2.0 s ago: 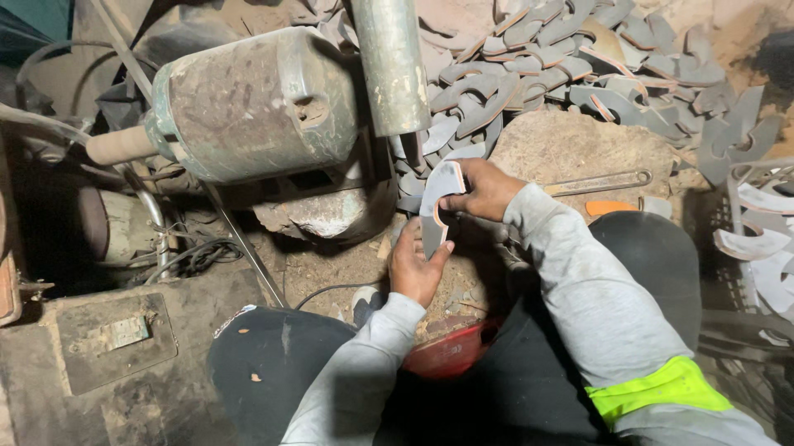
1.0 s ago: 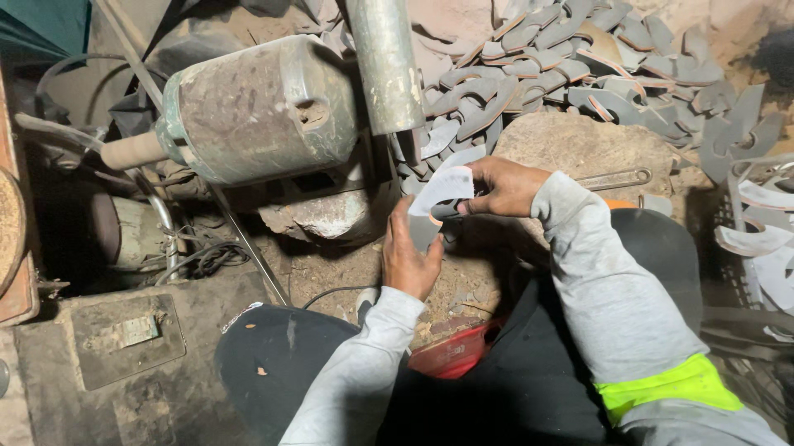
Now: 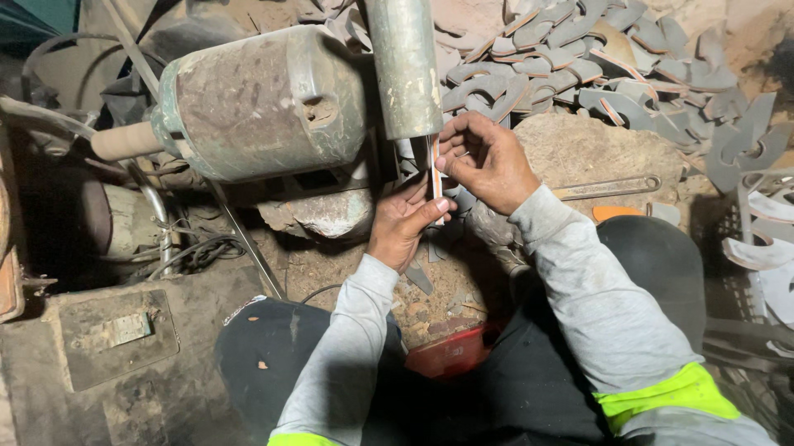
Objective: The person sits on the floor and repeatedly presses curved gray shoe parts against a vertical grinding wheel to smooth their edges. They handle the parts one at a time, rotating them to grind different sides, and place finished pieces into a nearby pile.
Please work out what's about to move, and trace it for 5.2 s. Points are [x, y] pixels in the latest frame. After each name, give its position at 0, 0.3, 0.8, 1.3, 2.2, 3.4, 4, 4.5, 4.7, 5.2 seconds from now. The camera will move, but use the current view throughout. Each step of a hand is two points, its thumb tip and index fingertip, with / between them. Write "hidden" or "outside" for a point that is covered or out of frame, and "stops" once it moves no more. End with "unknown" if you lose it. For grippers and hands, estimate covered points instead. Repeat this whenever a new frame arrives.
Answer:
curved gray shoe part: [435, 177] [433, 214] [190, 372] hidden hidden hidden hidden hidden hidden hidden
curved gray shoe part: hidden [465, 164] [465, 164] [463, 159] [493, 172] [490, 171] stops
left hand: [444, 204]/[444, 170] [431, 267]/[414, 221] [219, 384]/[172, 379] [248, 398]/[225, 391] [504, 228]/[492, 214] [512, 215]/[516, 219] [508, 232]/[500, 235] [511, 217]/[515, 224] [517, 217]/[519, 226] [488, 230]/[471, 234]
right hand: [441, 163]/[441, 140] [467, 228]/[443, 206] [449, 205]/[450, 193] [439, 182]/[433, 172] [472, 137]/[466, 146] [454, 136]/[451, 138] [462, 153]/[455, 152] [450, 128]/[458, 135] [447, 130]/[454, 133] [471, 144]/[460, 137]

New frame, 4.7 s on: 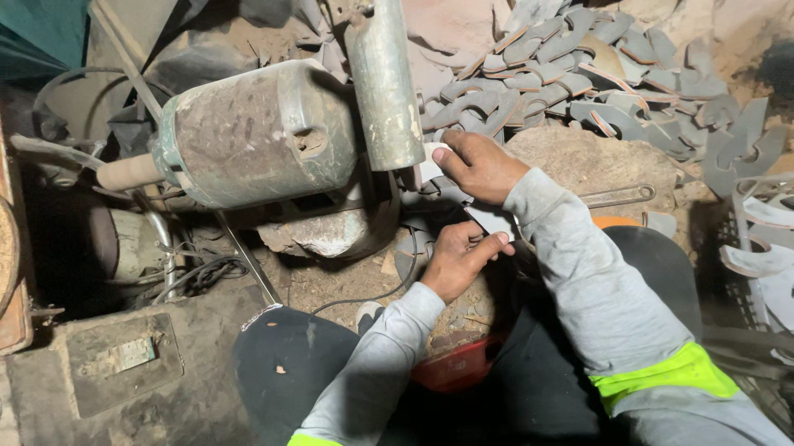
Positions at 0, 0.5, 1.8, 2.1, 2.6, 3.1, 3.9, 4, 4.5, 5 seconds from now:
curved gray shoe part: [469, 196] [470, 198] [458, 194] [450, 167] [483, 136] [458, 147] [435, 146] [434, 141] [435, 158] [474, 194]
left hand: [506, 236]/[508, 244] [480, 248]/[463, 253] [500, 226]/[498, 216] [514, 178]/[514, 163] [530, 145]/[546, 130] [519, 202]/[527, 180] [450, 197]/[453, 203] [448, 190]/[452, 197] [477, 209]/[472, 222] [523, 218]/[529, 220]
right hand: [434, 154]/[442, 156] [457, 168]/[448, 159] [455, 172]/[478, 168] [449, 158]/[460, 159] [446, 148]/[458, 142] [446, 145]/[459, 143] [433, 137]/[442, 136] [430, 133]/[440, 130] [439, 157]/[449, 151] [477, 192]/[483, 183]

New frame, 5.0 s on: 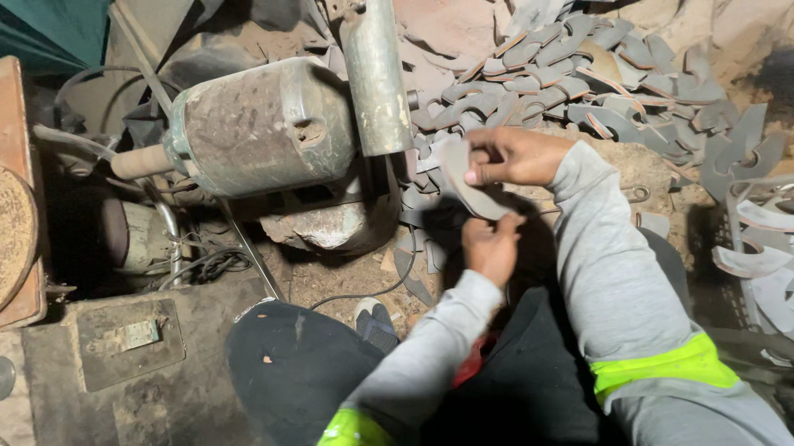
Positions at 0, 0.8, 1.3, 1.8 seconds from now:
curved gray shoe part: [464, 186] [468, 213] [444, 174] [438, 170]
left hand: [512, 211]/[518, 213] [449, 221]/[451, 235] [441, 217]/[451, 221] [428, 210]/[441, 220]
right hand: [464, 182]/[472, 175] [465, 220]/[458, 205] [439, 153]/[434, 144] [430, 148]/[432, 142]

